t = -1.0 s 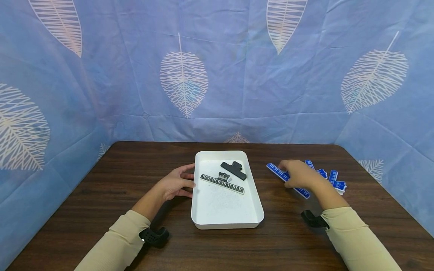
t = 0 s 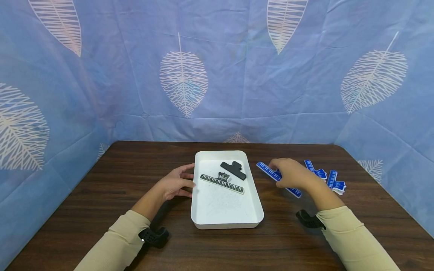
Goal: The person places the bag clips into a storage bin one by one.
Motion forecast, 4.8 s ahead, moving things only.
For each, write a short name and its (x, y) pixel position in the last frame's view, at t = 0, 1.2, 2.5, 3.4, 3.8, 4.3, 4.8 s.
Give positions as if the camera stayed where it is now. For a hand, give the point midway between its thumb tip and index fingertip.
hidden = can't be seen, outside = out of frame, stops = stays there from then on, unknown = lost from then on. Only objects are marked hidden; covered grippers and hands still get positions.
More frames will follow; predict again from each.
blue piano-key bag clip: (279, 178) (267, 175) (249, 174) (239, 171) (234, 172) stops
right hand: (278, 177) (266, 174) (248, 172) (238, 170) (234, 173) stops

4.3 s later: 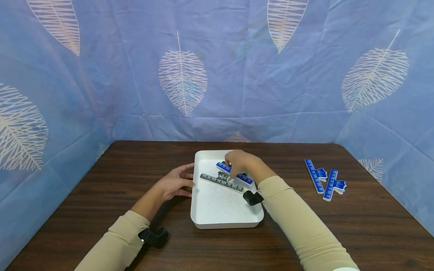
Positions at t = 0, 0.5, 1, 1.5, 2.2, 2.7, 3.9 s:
right hand: (233, 172) (235, 173) (235, 171) (232, 171) (241, 170) (246, 170) (280, 169)

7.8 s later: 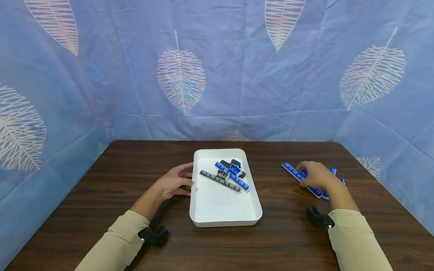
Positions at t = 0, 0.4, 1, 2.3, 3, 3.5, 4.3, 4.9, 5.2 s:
blue piano-key bag clip: (303, 179) (297, 175) (286, 175) (260, 166) (239, 167) (230, 173) (226, 192) stops
right hand: (302, 178) (296, 174) (287, 174) (261, 165) (241, 167) (231, 175) (226, 181) (227, 178) (228, 177)

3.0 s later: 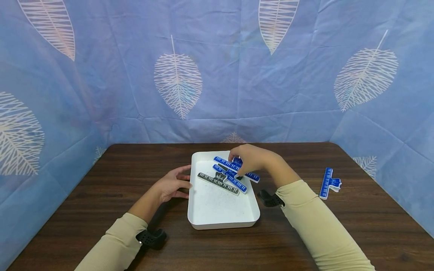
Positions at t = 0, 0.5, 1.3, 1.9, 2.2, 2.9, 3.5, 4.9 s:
blue piano-key bag clip: (237, 168) (227, 175) (224, 194) stops
right hand: (238, 169) (228, 176) (224, 183) (225, 180) (226, 178) (235, 178) (247, 172) (292, 169)

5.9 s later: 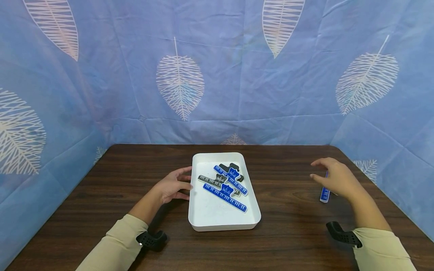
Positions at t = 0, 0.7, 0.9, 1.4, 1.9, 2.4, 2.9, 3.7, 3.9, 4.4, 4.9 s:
blue piano-key bag clip: (328, 187) (328, 187) (328, 187) (331, 186) (332, 188) (331, 190) (327, 192) (311, 189) (306, 188) (300, 187) (296, 187)
right hand: (316, 171) (326, 176) (329, 178) (337, 181) (336, 185) (332, 187) (328, 187) (311, 185) (306, 184) (299, 184) (295, 183)

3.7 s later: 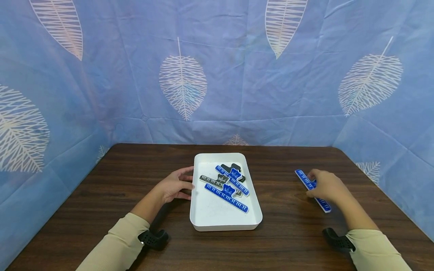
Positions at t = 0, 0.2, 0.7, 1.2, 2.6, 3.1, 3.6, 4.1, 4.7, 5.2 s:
blue piano-key bag clip: (313, 190) (309, 189) (303, 188) (298, 188) (276, 186) (262, 181) (245, 175) (231, 181) (226, 189) (221, 207)
right hand: (313, 186) (308, 185) (301, 185) (297, 184) (276, 183) (262, 179) (244, 174) (231, 181) (226, 191) (226, 193)

